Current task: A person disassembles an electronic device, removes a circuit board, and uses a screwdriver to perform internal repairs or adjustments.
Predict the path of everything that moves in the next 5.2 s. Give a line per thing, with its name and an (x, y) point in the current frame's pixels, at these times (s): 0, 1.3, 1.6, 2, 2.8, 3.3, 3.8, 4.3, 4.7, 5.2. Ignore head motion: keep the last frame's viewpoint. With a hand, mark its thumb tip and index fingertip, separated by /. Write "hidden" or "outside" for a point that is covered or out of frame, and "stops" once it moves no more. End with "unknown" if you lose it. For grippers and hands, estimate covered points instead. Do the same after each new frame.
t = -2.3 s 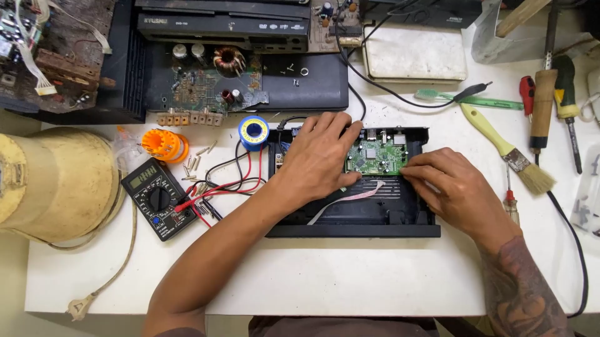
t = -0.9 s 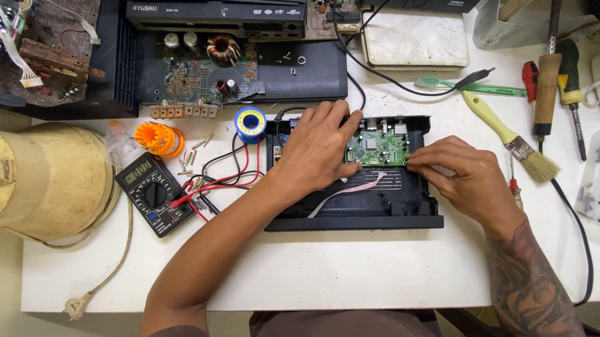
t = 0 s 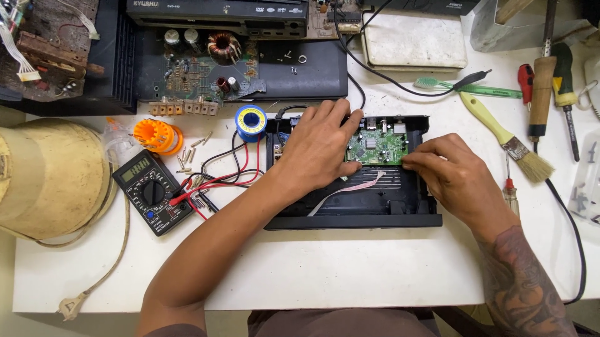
right hand: (410, 168)/(405, 156) (408, 170)/(406, 157) (406, 172)/(408, 158) (408, 171)/(409, 159) (419, 153)/(424, 148) (419, 159)/(420, 151) (416, 162)/(416, 152) (414, 159)/(410, 147) (417, 151)/(416, 143) (402, 152)/(406, 137)

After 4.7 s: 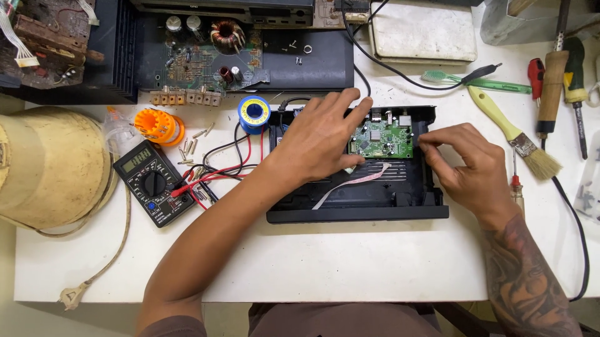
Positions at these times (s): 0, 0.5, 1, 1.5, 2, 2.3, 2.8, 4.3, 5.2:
green circuit board: (382, 137) (380, 138) (388, 147) (458, 114) (464, 113) (457, 115) (389, 153) (379, 140) (382, 140)
left hand: (362, 163)/(368, 101) (356, 163)/(364, 103) (357, 158)/(367, 105) (356, 124)/(366, 97) (336, 163)/(344, 168) (333, 165)/(339, 168) (332, 169)/(337, 170) (352, 166)/(367, 111) (358, 162)/(356, 117)
right hand: (424, 146)/(422, 137) (407, 147)/(412, 131) (417, 147)/(424, 148) (500, 111)/(503, 116) (505, 111)/(508, 116) (496, 115)/(501, 118) (422, 144)/(425, 147) (411, 135)/(413, 137) (411, 138)/(414, 134)

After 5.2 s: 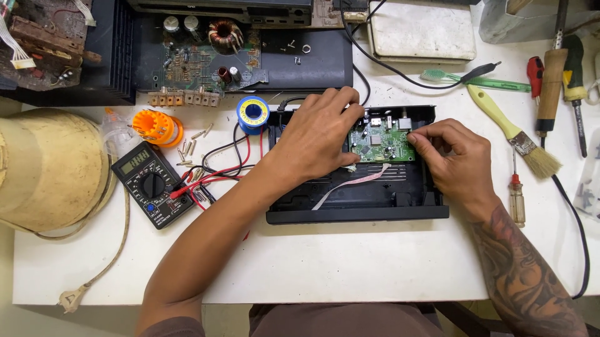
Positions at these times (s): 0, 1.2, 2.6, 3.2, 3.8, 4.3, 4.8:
left hand: (358, 162)/(356, 117) (359, 159)/(361, 103) stops
right hand: (410, 137)/(414, 133) (409, 128)/(416, 126) (406, 158)/(415, 127) (406, 156)/(415, 127) (431, 136)/(427, 128) (421, 148)/(418, 135) (422, 147)/(416, 137)

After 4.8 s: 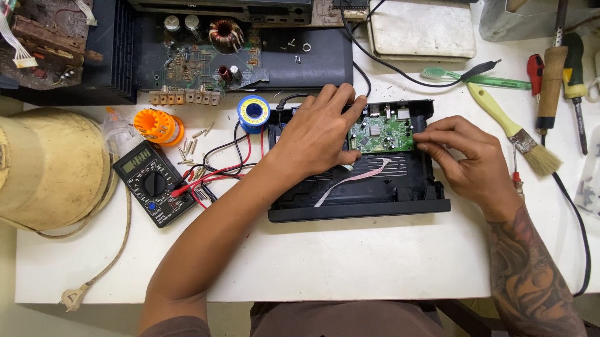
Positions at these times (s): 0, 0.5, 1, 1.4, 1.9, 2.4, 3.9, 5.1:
clear-handled screwdriver with red collar: (517, 180) (517, 180) (517, 180) (517, 180) (517, 180) hidden (476, 134) (454, 138)
right hand: (421, 145)/(415, 135) (420, 150)/(413, 142) (421, 152)/(410, 142) (415, 153)/(407, 142) (407, 154)/(412, 142) (473, 111)/(482, 106) (497, 123)/(501, 108) (487, 137)/(500, 102)

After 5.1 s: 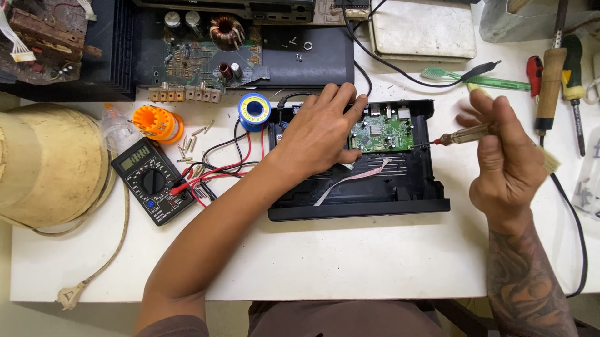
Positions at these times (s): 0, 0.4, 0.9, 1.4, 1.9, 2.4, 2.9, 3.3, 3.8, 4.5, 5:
clear-handled screwdriver with red collar: (457, 137) (448, 134) (450, 130) (445, 130) (450, 126) (442, 131) (446, 128) (440, 128) (440, 129) (466, 131) (467, 133)
left hand: (356, 156)/(362, 99) (356, 156)/(362, 99) (357, 156)/(361, 99) (356, 156)/(361, 99) (356, 157)/(361, 99) (357, 156)/(361, 99) (365, 125)/(363, 90) (306, 88)/(310, 37) (286, 116)/(290, 47) (264, 74)/(272, 44) (284, 61)/(300, 46)
right hand: (490, 137)/(503, 101) (468, 129)/(481, 108) (466, 139)/(478, 105) (459, 121)/(477, 101) (480, 127)/(478, 100) (448, 124)/(465, 109) (444, 127)/(471, 101) (440, 131)/(457, 108) (438, 131)/(462, 108) (455, 135)/(457, 105) (449, 138)/(461, 107)

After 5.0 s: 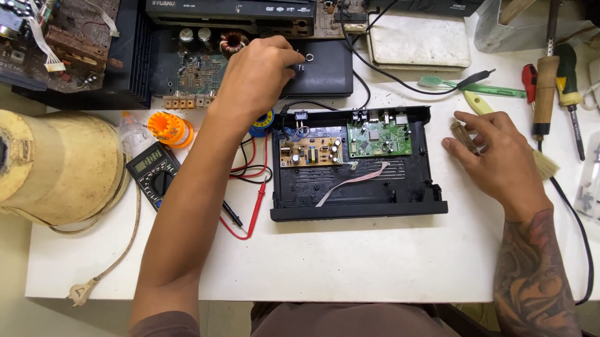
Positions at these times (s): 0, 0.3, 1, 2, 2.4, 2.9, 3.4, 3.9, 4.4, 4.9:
left hand: (287, 72)/(302, 59) (301, 76)/(306, 60) (288, 61)/(290, 50) (268, 70)/(293, 52) (303, 68)/(309, 47) (299, 64)/(308, 55) (290, 68)/(303, 56) (288, 61)/(293, 58) (280, 67)/(297, 52) (288, 74)/(298, 50)

